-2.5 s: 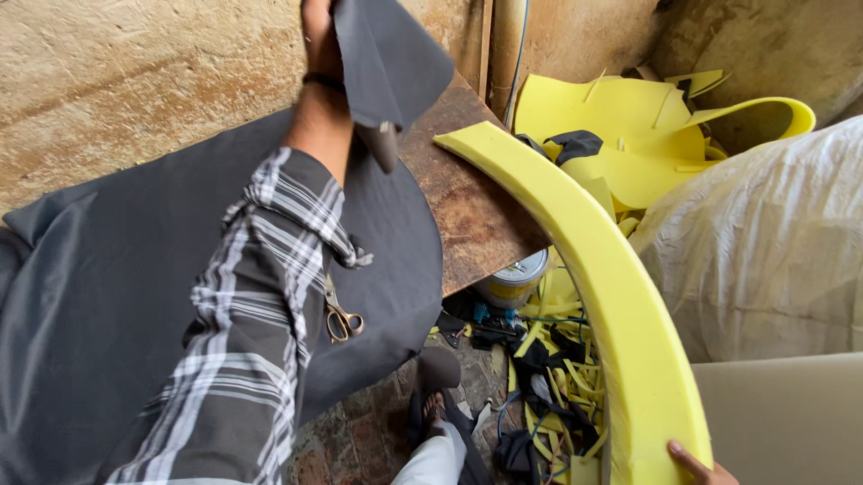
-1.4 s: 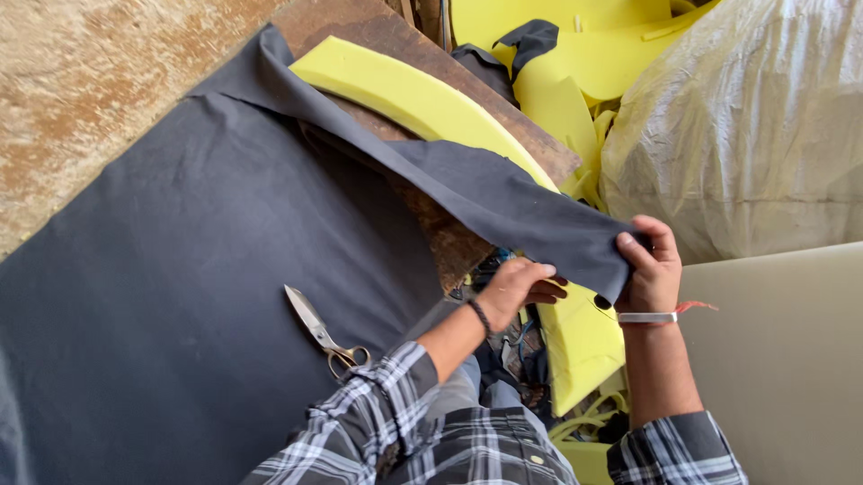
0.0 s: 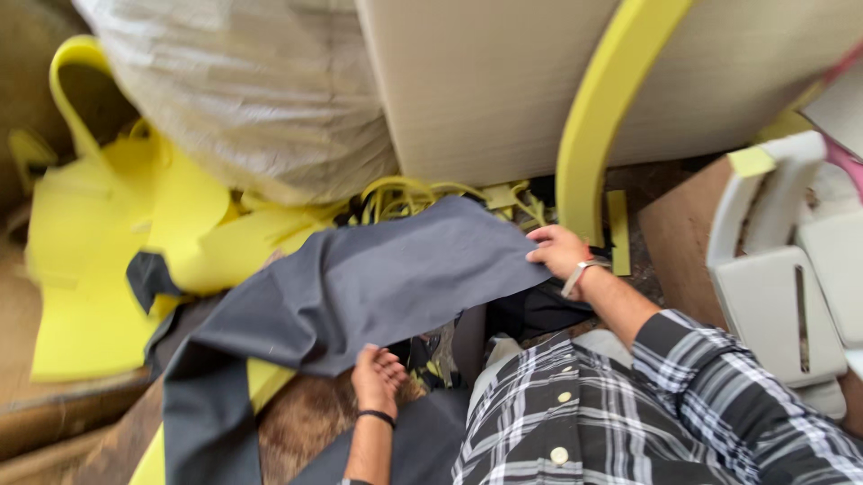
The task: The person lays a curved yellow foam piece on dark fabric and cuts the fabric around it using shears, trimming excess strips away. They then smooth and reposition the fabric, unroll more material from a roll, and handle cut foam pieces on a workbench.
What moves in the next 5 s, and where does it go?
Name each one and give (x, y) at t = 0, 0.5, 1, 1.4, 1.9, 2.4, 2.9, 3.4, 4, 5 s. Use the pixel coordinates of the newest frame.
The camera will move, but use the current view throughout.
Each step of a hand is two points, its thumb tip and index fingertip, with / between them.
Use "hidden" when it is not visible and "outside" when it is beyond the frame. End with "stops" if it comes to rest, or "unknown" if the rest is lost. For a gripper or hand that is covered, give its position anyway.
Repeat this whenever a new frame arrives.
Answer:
curved dark fabric panel: (344, 290) outside outside outside outside outside outside (339, 278) (327, 214) (32, 295)
curved yellow foam piece: (263, 381) (263, 381) (263, 381) (263, 381) (263, 381) (263, 381) (263, 381) (263, 381) (263, 381) (256, 338)
left hand: (369, 344)/(385, 350) (611, 282)/(616, 281) (792, 418)/(791, 425) outside outside (830, 387)/(850, 400) (566, 287)/(571, 281) (396, 303)/(404, 305) (361, 285)/(366, 283) (260, 353)/(275, 347)
right hand: (527, 257)/(528, 237) (779, 329)/(776, 318) outside outside outside outside (714, 315)/(715, 308) (504, 234)/(512, 243) (484, 199)/(482, 201) (395, 243)/(387, 236)

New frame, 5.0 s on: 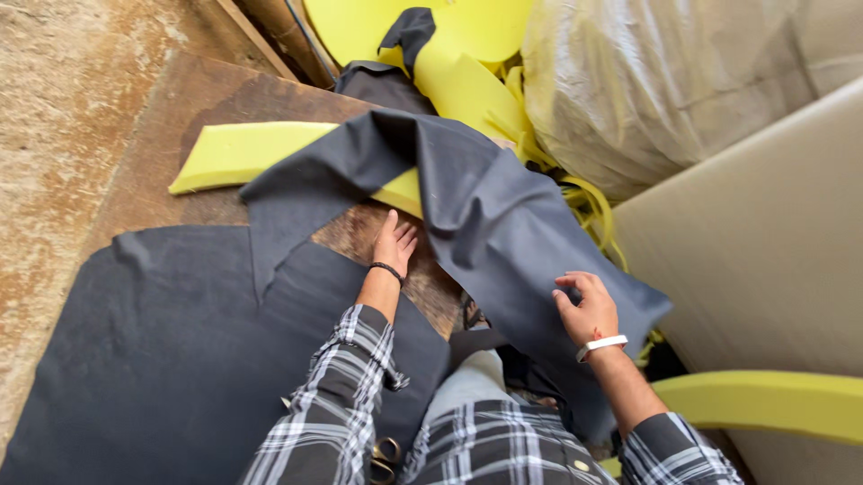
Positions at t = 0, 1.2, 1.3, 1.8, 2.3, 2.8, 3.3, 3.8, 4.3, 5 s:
curved dark fabric panel: (479, 216) (373, 145) (362, 140) (348, 133) (321, 125) (315, 128) (308, 123) (280, 104) (358, 129) (365, 121)
curved yellow foam piece: (401, 193) (192, 130) (192, 130) (192, 130) (192, 130) hidden hidden hidden hidden hidden
left hand: (391, 207)/(400, 211) (229, 189)/(198, 173) (205, 178)/(186, 166) (223, 188)/(237, 181) (267, 145)/(254, 139) (182, 130)/(174, 136) (164, 188)/(159, 193) (372, 153)/(359, 126) (236, 139)/(200, 135) (439, 192)/(428, 157)
right hand: (557, 293)/(560, 281) (455, 227)/(459, 191) (435, 217)/(435, 185) (377, 198)/(373, 168) (382, 200)/(367, 165) (382, 202)/(369, 166) (383, 202)/(368, 165) (387, 205)/(380, 174) (432, 167)/(433, 151) (525, 168)/(536, 160)

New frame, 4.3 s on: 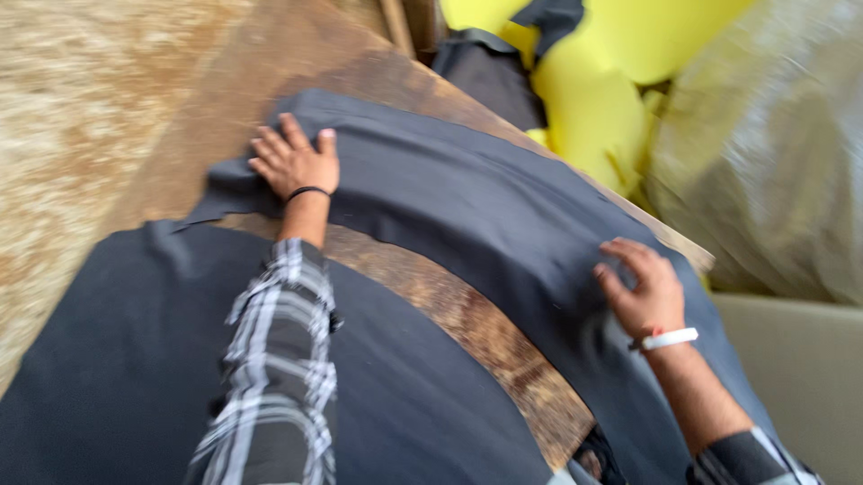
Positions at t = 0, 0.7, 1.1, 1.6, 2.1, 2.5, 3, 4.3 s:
curved dark fabric panel: (553, 229) (553, 231) (535, 204) (459, 164) (453, 167) (453, 161) (441, 146) (432, 147)
left hand: (330, 133)/(282, 112) (594, 303)/(596, 255) (454, 160)/(431, 127) (234, 168)/(213, 196) (300, 179)/(289, 193) (324, 187)/(315, 198) (228, 154)/(239, 166) (192, 109)/(191, 115)
right hand: (599, 271)/(605, 249) (707, 301)/(728, 296) (549, 264)/(569, 220) (411, 210)/(406, 147) (420, 216)/(408, 145) (421, 217)/(409, 142) (420, 213)/(408, 140) (389, 233)/(382, 154)

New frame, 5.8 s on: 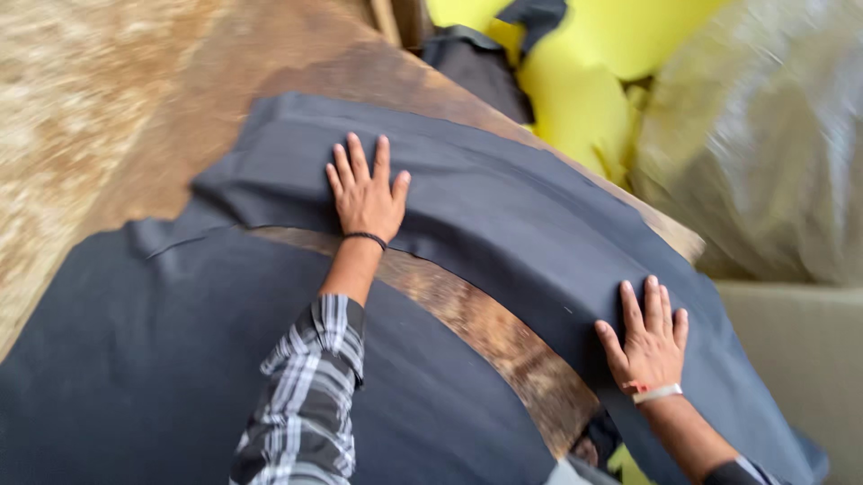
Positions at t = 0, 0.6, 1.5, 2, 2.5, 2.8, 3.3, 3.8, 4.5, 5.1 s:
curved dark fabric panel: (533, 229) (593, 299) (582, 412) outside outside outside outside outside outside hidden
left hand: (404, 177)/(380, 139) (639, 410)/(670, 368) outside outside outside outside outside outside outside outside
right hand: (600, 326)/(628, 284) outside (668, 424)/(625, 407) outside outside outside outside outside outside outside

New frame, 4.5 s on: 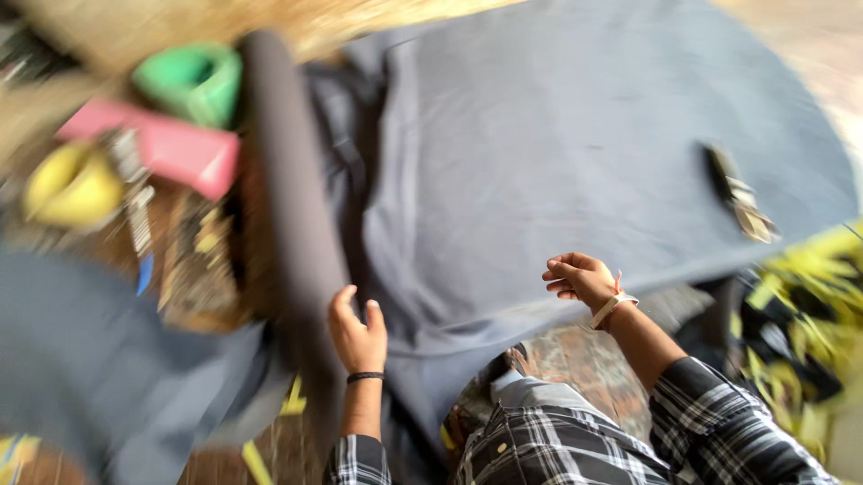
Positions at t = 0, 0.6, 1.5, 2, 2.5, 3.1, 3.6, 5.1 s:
brass-handled shears: (738, 198) (738, 198) (711, 222) (583, 187) hidden hidden hidden (620, 144)
left hand: (371, 302)/(349, 287) (625, 272)/(621, 252) (723, 259)/(704, 238) (615, 174)/(604, 174) outside outside outside outside
right hand: (553, 263)/(550, 266) (823, 318)/(814, 314) (811, 269)/(799, 271) (860, 336)/(850, 339) outside outside outside unknown

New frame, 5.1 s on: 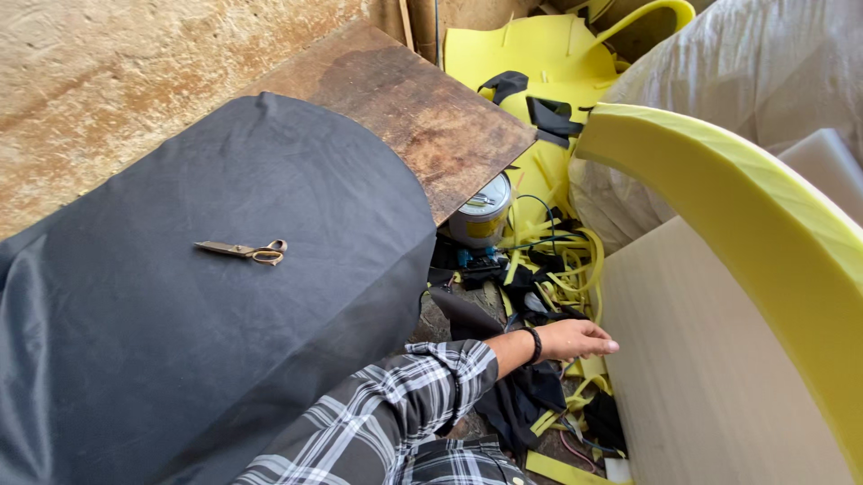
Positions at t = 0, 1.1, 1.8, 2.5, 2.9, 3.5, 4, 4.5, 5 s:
curved yellow foam piece: hidden (407, 214) (368, 219) (348, 230) (346, 217) (341, 200) (317, 200) (322, 214) (312, 216)
small dark fabric offcut: (553, 119) (553, 119) (553, 119) (553, 119) (553, 119) (553, 119) (553, 119) (553, 119) (285, 72)
left hand: (616, 346)/(609, 346) (423, 242)/(427, 245) (378, 254)/(369, 271) (382, 267)/(350, 277) (390, 264)/(350, 269) (391, 255)/(349, 260) (371, 203)/(314, 214) (364, 206)/(307, 217) (363, 212)/(305, 220)

